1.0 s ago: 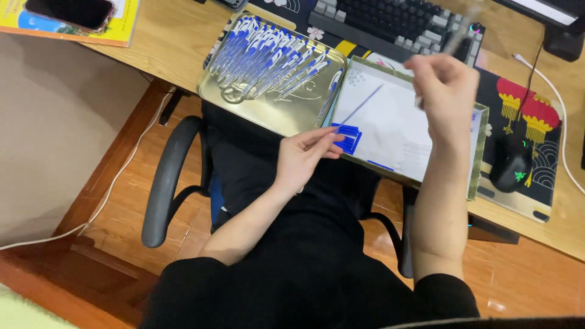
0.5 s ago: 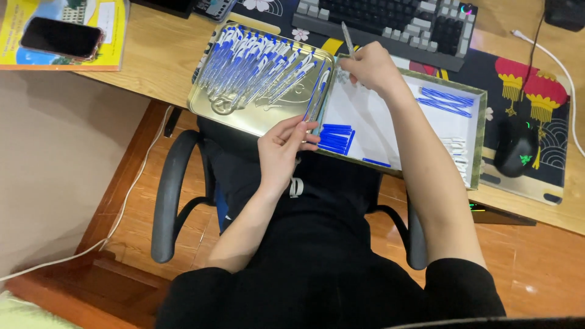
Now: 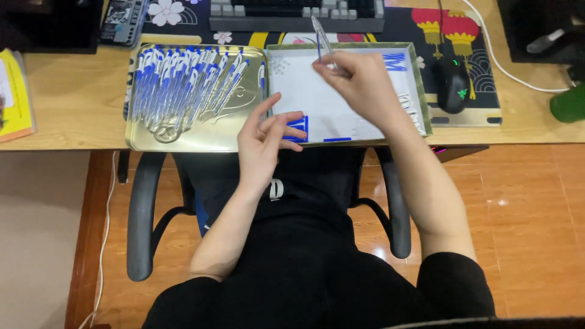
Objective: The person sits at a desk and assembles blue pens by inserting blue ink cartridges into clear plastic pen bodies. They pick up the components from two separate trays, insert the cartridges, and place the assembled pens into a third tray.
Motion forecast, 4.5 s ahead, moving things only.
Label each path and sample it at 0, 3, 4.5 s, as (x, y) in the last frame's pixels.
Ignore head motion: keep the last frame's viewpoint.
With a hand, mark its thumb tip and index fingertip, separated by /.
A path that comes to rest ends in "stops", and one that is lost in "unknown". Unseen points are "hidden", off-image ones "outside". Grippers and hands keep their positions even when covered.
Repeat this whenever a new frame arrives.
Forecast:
black computer mouse: (452, 85) (452, 85) (468, 80)
left hand: (283, 117)/(281, 93) (174, 147)/(177, 130) (225, 94)/(219, 81)
right hand: (315, 70)/(316, 67) (546, 85)/(526, 70) (461, 78)/(475, 61)

